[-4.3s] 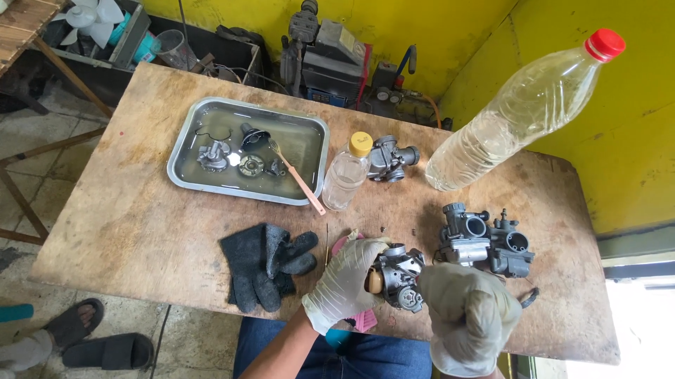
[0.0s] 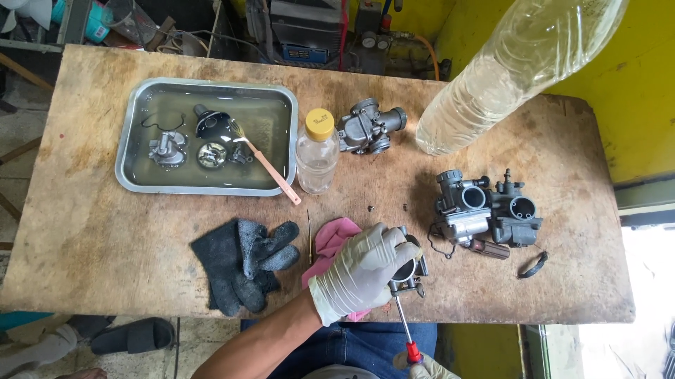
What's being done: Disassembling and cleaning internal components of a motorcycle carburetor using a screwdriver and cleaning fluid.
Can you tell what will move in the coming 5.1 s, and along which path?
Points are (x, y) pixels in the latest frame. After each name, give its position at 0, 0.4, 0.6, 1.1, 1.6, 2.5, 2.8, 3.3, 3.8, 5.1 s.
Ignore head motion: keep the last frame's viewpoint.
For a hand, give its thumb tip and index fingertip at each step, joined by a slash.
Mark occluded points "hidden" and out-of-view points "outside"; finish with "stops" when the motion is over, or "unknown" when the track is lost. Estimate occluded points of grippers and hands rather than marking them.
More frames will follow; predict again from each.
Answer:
carburetor body with tan floats: (405, 267) (406, 268) (406, 265) (398, 276) (399, 275) (396, 273) (396, 276) (389, 246) (397, 248) (403, 269)
red and purple screwdriver: hidden (416, 349) (417, 346) (454, 309) (435, 273) (432, 266) (428, 263) (445, 265) (444, 270) (448, 302)
left hand: (391, 272)/(415, 250) (383, 269)/(414, 252) (384, 264)/(412, 249) (407, 284)/(416, 232) (389, 306)/(385, 215) (388, 287)/(400, 228) (384, 291)/(411, 228) (387, 266)/(396, 199) (416, 284)/(401, 193) (401, 274)/(410, 215)

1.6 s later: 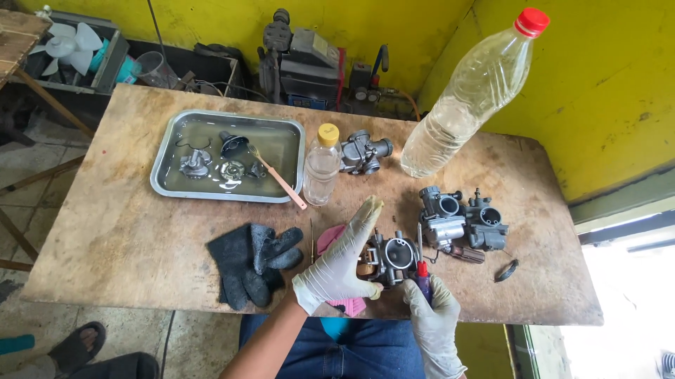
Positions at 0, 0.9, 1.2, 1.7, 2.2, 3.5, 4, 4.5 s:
carburetor body with tan floats: (390, 260) (387, 259) (387, 262) (382, 243) (388, 239) stops
red and purple screwdriver: (422, 270) (419, 263) (415, 262) (430, 260) (429, 265) (433, 287) (403, 298) (435, 294)
left hand: (382, 291)/(378, 207) (381, 275)/(390, 218) (378, 278)/(399, 220) (380, 260)/(386, 203) (404, 265)/(390, 197) (390, 236)/(397, 199) (417, 264)/(431, 272) (427, 305)/(420, 279)
right hand: (408, 283)/(406, 288) (409, 278)/(403, 281) (414, 277)/(408, 277) (429, 280)/(428, 275) (435, 276)/(422, 263) (436, 288)/(418, 278) (410, 309)/(389, 324) (426, 308)/(437, 286)

